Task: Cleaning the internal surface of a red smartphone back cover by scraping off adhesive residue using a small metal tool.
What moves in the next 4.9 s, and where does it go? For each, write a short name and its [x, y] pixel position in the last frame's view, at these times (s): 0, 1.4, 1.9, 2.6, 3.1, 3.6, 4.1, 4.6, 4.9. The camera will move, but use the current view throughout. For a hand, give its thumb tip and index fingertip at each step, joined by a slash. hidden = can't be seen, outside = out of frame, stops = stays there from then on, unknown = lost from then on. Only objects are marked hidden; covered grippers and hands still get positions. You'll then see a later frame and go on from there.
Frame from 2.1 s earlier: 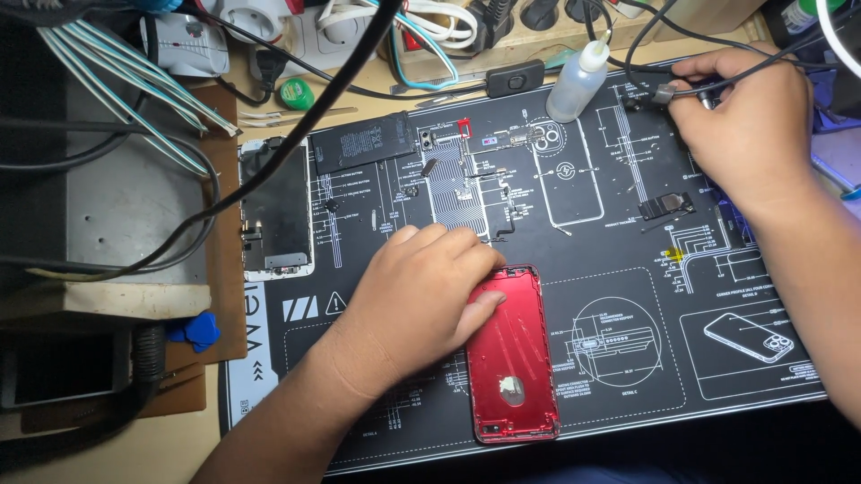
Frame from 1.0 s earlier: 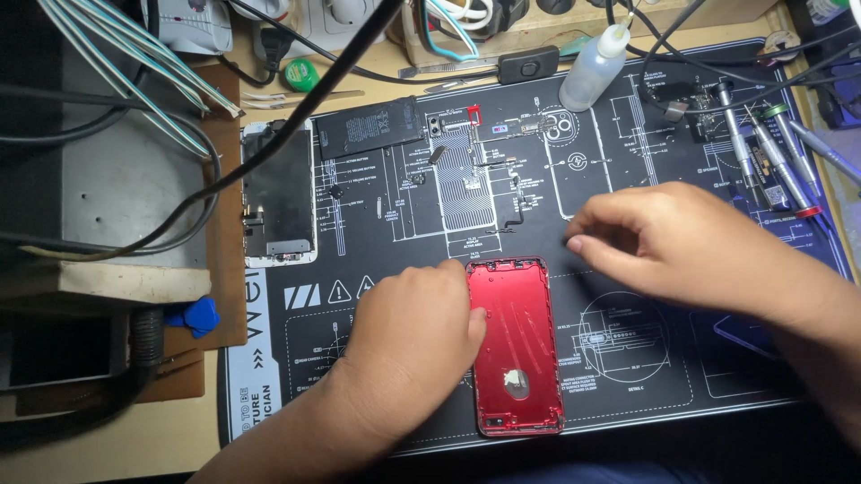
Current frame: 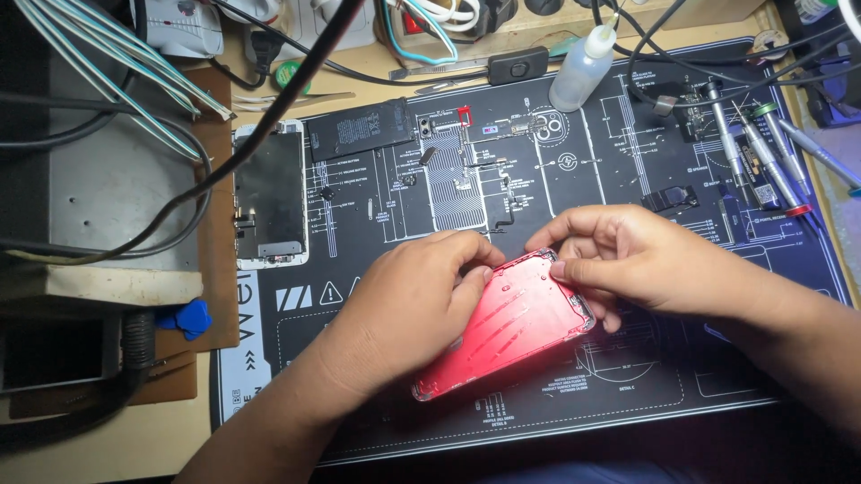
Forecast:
red smartphone back cover: [504, 323] [511, 315] [510, 317] [510, 322] [494, 312] [488, 312] [487, 311] [477, 321] [465, 321]
small silver metal tool with red cap: [768, 161] [768, 161] [763, 140] [752, 232] [558, 276] [534, 278] [534, 267] [529, 276] [534, 269]
left hand: [481, 271]/[495, 270] [505, 386]/[507, 274] [506, 386]/[508, 274] [508, 385]/[519, 269] [500, 382]/[481, 274] [503, 382]/[467, 291] [512, 382]/[466, 284] [449, 281]/[456, 291] [460, 241]/[443, 257]
right hand: [553, 267]/[528, 262] [776, 150]/[787, 173] [771, 149]/[784, 162] [735, 255]/[761, 248] [587, 298]/[581, 285] [569, 307]/[561, 286] [572, 290]/[557, 287] [562, 299]/[548, 294] [567, 291]/[551, 288]

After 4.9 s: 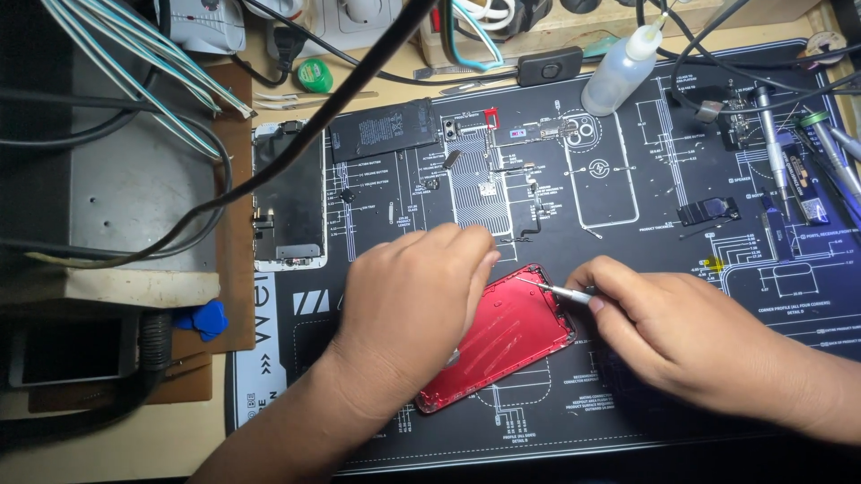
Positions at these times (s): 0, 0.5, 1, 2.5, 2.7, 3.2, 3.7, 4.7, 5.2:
red smartphone back cover: [492, 339] [492, 339] [510, 332] [515, 356] [515, 357] [515, 361] [521, 367] stops
small silver metal tool with red cap: [579, 296] [584, 292] [577, 297] [563, 299] [562, 299] [550, 297] stops
left hand: [486, 253]/[469, 269] [440, 223]/[426, 234] [499, 277]/[489, 288] [499, 291]/[486, 304] [502, 294]/[486, 306] [504, 293]/[485, 305] [499, 294]/[489, 306] stops
right hand: [596, 308]/[578, 303] [598, 306]/[588, 299] [597, 316]/[587, 301] [581, 322]/[579, 300] [581, 323]/[578, 299] [573, 328]/[567, 300] stops

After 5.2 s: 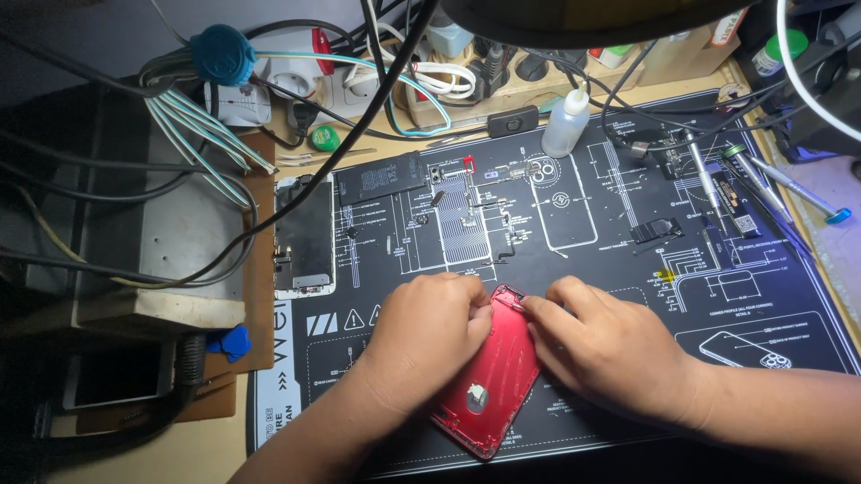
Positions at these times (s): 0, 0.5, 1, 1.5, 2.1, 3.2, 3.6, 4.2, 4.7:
small silver metal tool with red cap: [518, 308] [519, 307] [517, 307] [515, 307] [514, 303] [508, 319] stops
right hand: [536, 326]/[531, 305] [540, 321]/[534, 301] [550, 331]/[528, 304] [549, 331]/[526, 305] [549, 329]/[525, 302] [543, 345]/[519, 319] [538, 343]/[517, 315] [529, 341]/[519, 314] [537, 341]/[525, 318]

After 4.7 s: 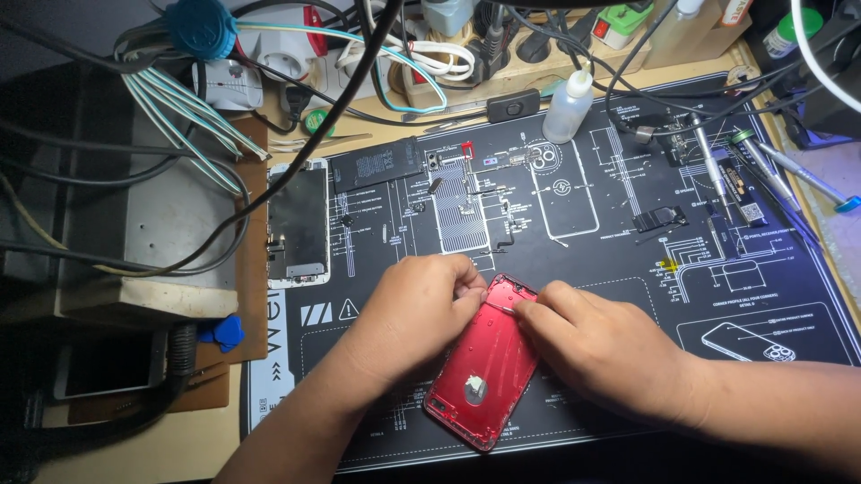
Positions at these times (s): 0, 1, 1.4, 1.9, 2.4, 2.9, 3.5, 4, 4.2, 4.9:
red smartphone back cover: [488, 363] [489, 363] [496, 361] [504, 360] [508, 362] [507, 361] [506, 362] [513, 362] [521, 356] [514, 360]
small silver metal tool with red cap: [507, 311] [518, 309] [580, 221] [611, 176] [590, 159] [576, 166] [585, 167] [551, 283] [550, 292] [543, 290]
left hand: [475, 292]/[478, 298] [475, 285]/[475, 299] [487, 303]/[478, 301] [497, 302]/[494, 300] [501, 304]/[495, 301] [502, 305]/[493, 303] [501, 305]/[490, 309] [490, 319]/[490, 329] [484, 335]/[492, 329] [484, 328]/[494, 327]
right hand: [537, 333]/[525, 309] [539, 324]/[534, 308] [597, 241]/[593, 220] [638, 214]/[622, 178] [629, 200]/[598, 159] [612, 203]/[584, 167] [623, 204]/[594, 165] [580, 295]/[554, 277] [575, 304]/[558, 289] [572, 306]/[547, 289]

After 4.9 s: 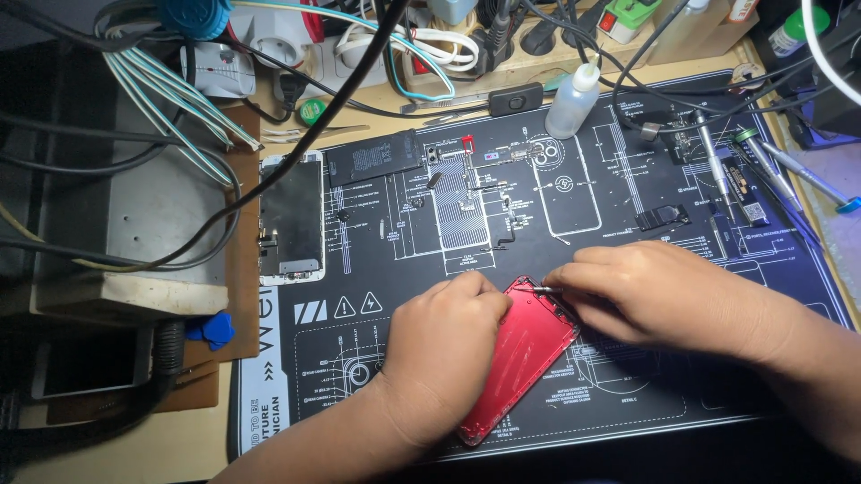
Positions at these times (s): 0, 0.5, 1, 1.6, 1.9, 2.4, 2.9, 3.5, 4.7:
small silver metal tool with red cap: [545, 289] [544, 288] [544, 290] [525, 297] [522, 304] [519, 300] [521, 301] stops
left hand: [483, 327]/[494, 326] [485, 330]/[490, 327] [469, 335]/[491, 327] [486, 318]/[485, 314] [482, 308]/[481, 303] [479, 306]/[480, 308] [479, 306]/[481, 308] [482, 307]/[481, 308] [498, 321]/[480, 310]
right hand: [574, 305]/[549, 288] [574, 306]/[548, 289] [576, 311]/[547, 290] [563, 329]/[540, 299] [557, 330]/[530, 300] [563, 329]/[530, 297] [565, 328]/[531, 296] [543, 329]/[532, 301] [552, 319]/[535, 300]

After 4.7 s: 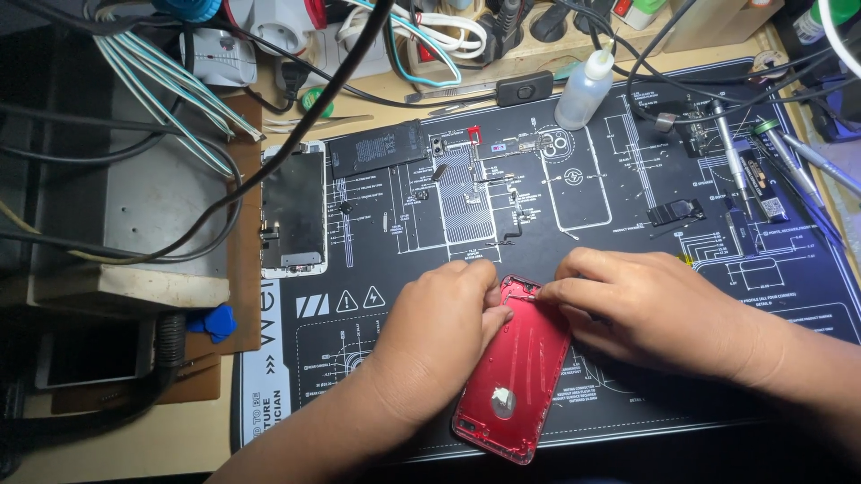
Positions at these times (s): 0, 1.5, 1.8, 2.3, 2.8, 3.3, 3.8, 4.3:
small silver metal tool with red cap: [533, 298] [542, 289] [570, 215] [602, 153] [606, 140] [620, 152] [561, 288] [584, 253]
left hand: [504, 317]/[485, 305] [478, 284]/[481, 293] [473, 282]/[474, 291] [470, 280]/[469, 291] [470, 280]/[465, 293] [471, 287]/[474, 295] [513, 291]/[510, 265] [511, 289]/[513, 272]
right hand: [560, 316]/[542, 296] [573, 309]/[550, 288] [612, 244]/[584, 213] [646, 188]/[615, 152] [639, 189]/[614, 143] [625, 198]/[623, 149] [562, 290]/[536, 273] [576, 259]/[570, 240]

